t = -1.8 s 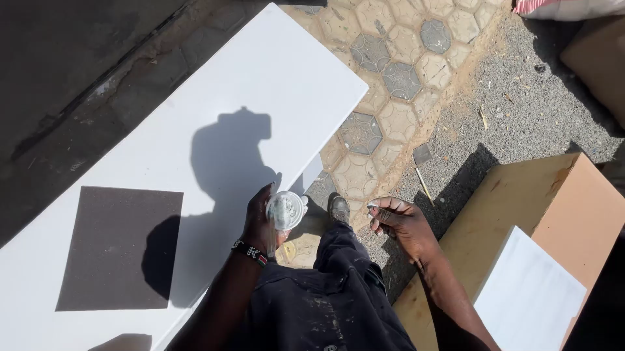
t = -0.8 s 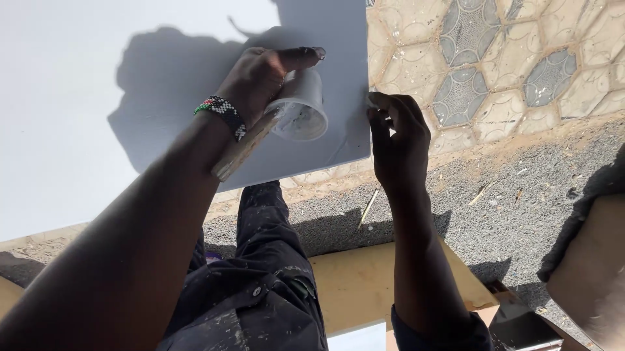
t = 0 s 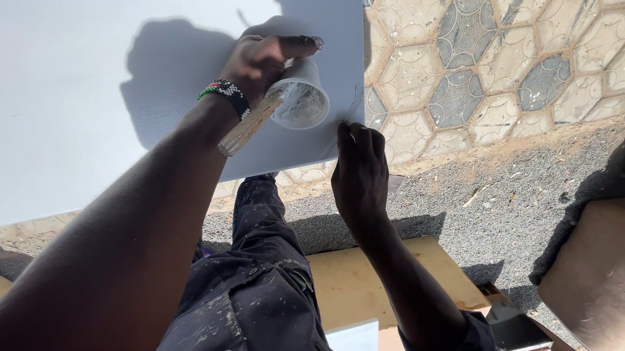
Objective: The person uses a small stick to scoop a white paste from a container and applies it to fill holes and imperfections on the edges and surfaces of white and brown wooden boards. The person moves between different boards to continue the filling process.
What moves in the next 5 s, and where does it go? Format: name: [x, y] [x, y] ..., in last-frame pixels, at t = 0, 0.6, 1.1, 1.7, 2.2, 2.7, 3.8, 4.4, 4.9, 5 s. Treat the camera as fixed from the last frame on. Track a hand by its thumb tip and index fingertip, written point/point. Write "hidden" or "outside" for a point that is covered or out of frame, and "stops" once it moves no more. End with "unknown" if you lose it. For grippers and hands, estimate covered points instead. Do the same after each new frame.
clear plastic cup of white paste: [299, 98] [303, 106] [303, 105] [307, 103] [308, 99] [301, 107] [304, 108] [306, 108] [313, 108] [313, 110]
wooden stirring stick: [251, 124] [260, 128] [264, 128] [268, 125] [271, 123] [260, 132] [268, 132] [272, 133] [280, 130] [282, 132]
small paste-covered scraper: [344, 123] [361, 102] [327, 152] [349, 150] [334, 146] [332, 169] [380, 113] [353, 109] [331, 166] [349, 151]
left hand: [319, 45]/[314, 46] [319, 54]/[298, 74] [318, 55]/[298, 73] [319, 63]/[298, 66] [316, 55]/[307, 55] [318, 57]/[292, 73] [320, 62]/[314, 50] [299, 80]/[313, 57] [311, 73]/[321, 59] [313, 73]/[322, 60]
right hand: [350, 153]/[343, 124] [366, 127]/[358, 103] [333, 179]/[325, 155] [342, 157]/[349, 149] [333, 172]/[330, 150] [336, 175]/[335, 175] [388, 123]/[380, 114] [355, 128]/[352, 114] [327, 172]/[330, 170] [349, 166]/[346, 154]

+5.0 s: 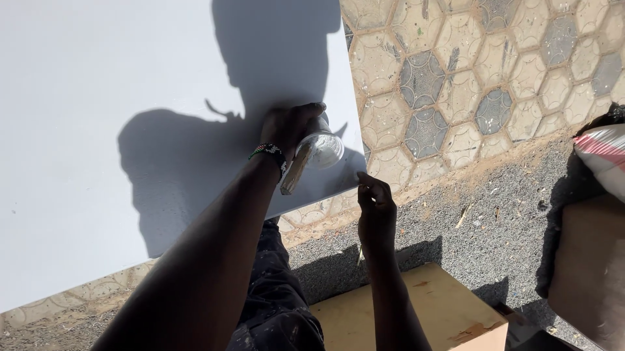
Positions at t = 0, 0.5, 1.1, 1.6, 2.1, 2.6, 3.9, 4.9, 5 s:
clear plastic cup of white paste: [320, 148] [321, 144] [319, 143] [320, 137] [318, 41] [321, 37] [324, 41] [322, 37] [321, 33]
wooden stirring stick: [296, 170] [296, 164] [295, 164] [296, 169] [304, 77] [314, 68] [318, 73] [319, 66] [319, 63]
small paste-covered scraper: [359, 175] [337, 178] [357, 132] [375, 88] outside outside outside outside [333, 19]
left hand: [317, 118]/[323, 109] [322, 119]/[320, 118] [319, 114]/[326, 114] [317, 90]/[318, 81] outside outside outside outside outside
right hand: [361, 187]/[357, 178] [342, 209]/[336, 183] [332, 196]/[338, 187] [375, 96]/[372, 93] outside outside outside [356, 5]/outside [339, 32]/[335, 21]

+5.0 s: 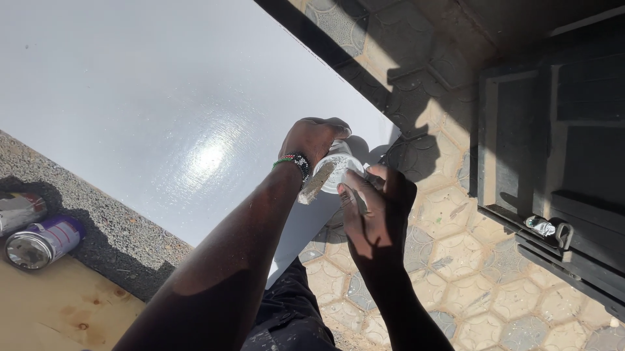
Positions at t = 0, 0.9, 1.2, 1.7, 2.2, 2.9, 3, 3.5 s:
clear plastic cup of white paste: [338, 170] [331, 171] [331, 170] [331, 169] [344, 164] [347, 134] [348, 133] [349, 129]
wooden stirring stick: [316, 183] [306, 182] [304, 179] [305, 180] [327, 179] [345, 174] [348, 172] [349, 168]
small paste-covered scraper: [345, 175] [346, 185] [352, 183] [329, 197] [410, 144] [323, 36] [311, 36] [315, 45]
left hand: [355, 135]/[348, 131] [350, 134]/[345, 131] [351, 134]/[346, 132] [352, 133]/[344, 128] [350, 120]/[344, 122] [327, 106]/[328, 117] [327, 106]/[327, 114] [319, 99]/[326, 114]
right hand: [340, 186]/[345, 178] [339, 189]/[351, 190] [341, 189]/[352, 185] [324, 211]/[326, 204] [418, 141]/[411, 146] [333, 47]/[323, 34] [318, 45]/[311, 33] [327, 62]/[320, 52]

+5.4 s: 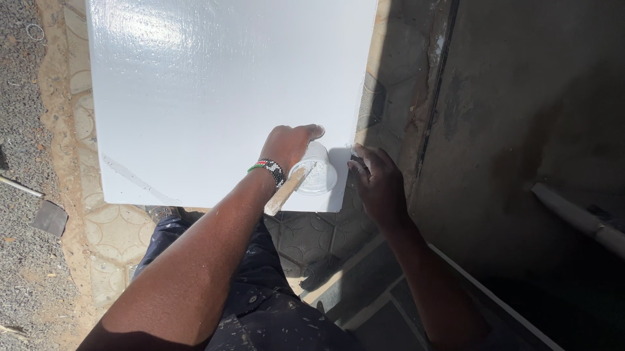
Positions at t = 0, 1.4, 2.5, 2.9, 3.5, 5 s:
clear plastic cup of white paste: [313, 173] [312, 171] [311, 175] [310, 175] [314, 166] [354, 75]
wooden stirring stick: [285, 191] [282, 192] [281, 197] [279, 198] [287, 191] [336, 115]
small paste-covered scraper: [353, 148] [362, 146] [357, 168] [365, 160] [369, 67] [398, 3]
left hand: [322, 132]/[309, 141] [322, 133]/[310, 141] [317, 152]/[312, 144] [321, 141]/[311, 143] [320, 126]/[312, 138] [346, 35]/[339, 62]
right hand: [352, 160]/[353, 151] [368, 154]/[362, 148] [344, 160]/[353, 164] [373, 154]/[368, 156] [375, 79]/[371, 64] [402, 5]/[400, 2]

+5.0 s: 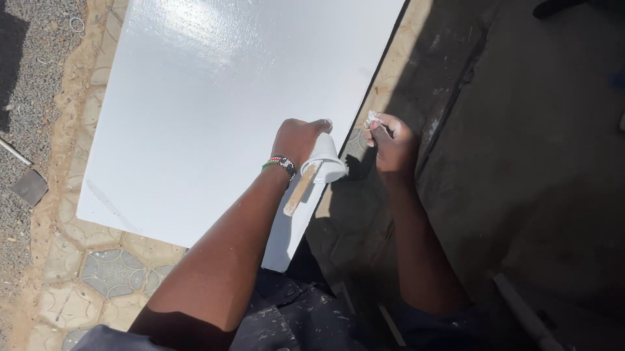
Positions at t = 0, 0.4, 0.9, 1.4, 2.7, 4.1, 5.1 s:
clear plastic cup of white paste: [324, 162] [322, 151] [322, 152] [318, 149] [320, 147] [314, 142] [322, 148]
wooden stirring stick: [301, 190] [298, 175] [298, 176] [293, 170] [296, 170] [299, 171] [306, 180]
small paste-covered scraper: [372, 118] [364, 89] [348, 128] [366, 129] [358, 103] hidden [381, 66]
left hand: [325, 129]/[315, 147] [324, 121]/[314, 132] [323, 118]/[313, 129] [316, 104]/[310, 115] [319, 106]/[311, 117] [310, 123]/[313, 112] [317, 118]/[310, 126]
right hand: [374, 121]/[374, 117] [370, 102]/[366, 87] [354, 147]/[344, 133] [368, 130]/[367, 130] [366, 124]/[358, 105] [306, 159]/[306, 150] [382, 70]/[382, 68]

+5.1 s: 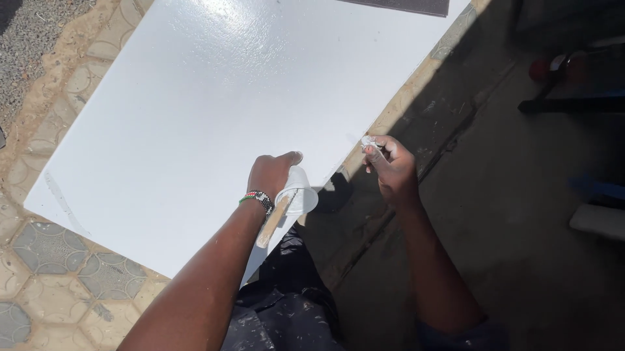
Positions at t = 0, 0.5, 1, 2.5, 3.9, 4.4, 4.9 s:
clear plastic cup of white paste: [297, 194] [297, 193] [296, 193] [328, 166] [271, 186] [310, 162] [359, 119]
wooden stirring stick: [273, 221] [274, 221] [274, 220] [304, 194] [252, 213] [287, 196] [333, 152]
small paste-covered scraper: [367, 141] [349, 135] [357, 143] [384, 106] [352, 186] [394, 133] [429, 52]
left hand: [299, 166]/[291, 169] [300, 160]/[287, 171] [301, 159]/[289, 170] [332, 130]/[319, 142] [265, 149]/[264, 159] [310, 121]/[309, 129] [372, 92]/[357, 104]
right hand: [367, 146]/[367, 143] [351, 152]/[348, 144] [356, 148]/[359, 141] [378, 117]/[383, 105] [350, 185]/[346, 185] [398, 129]/[396, 128] [424, 58]/[432, 47]

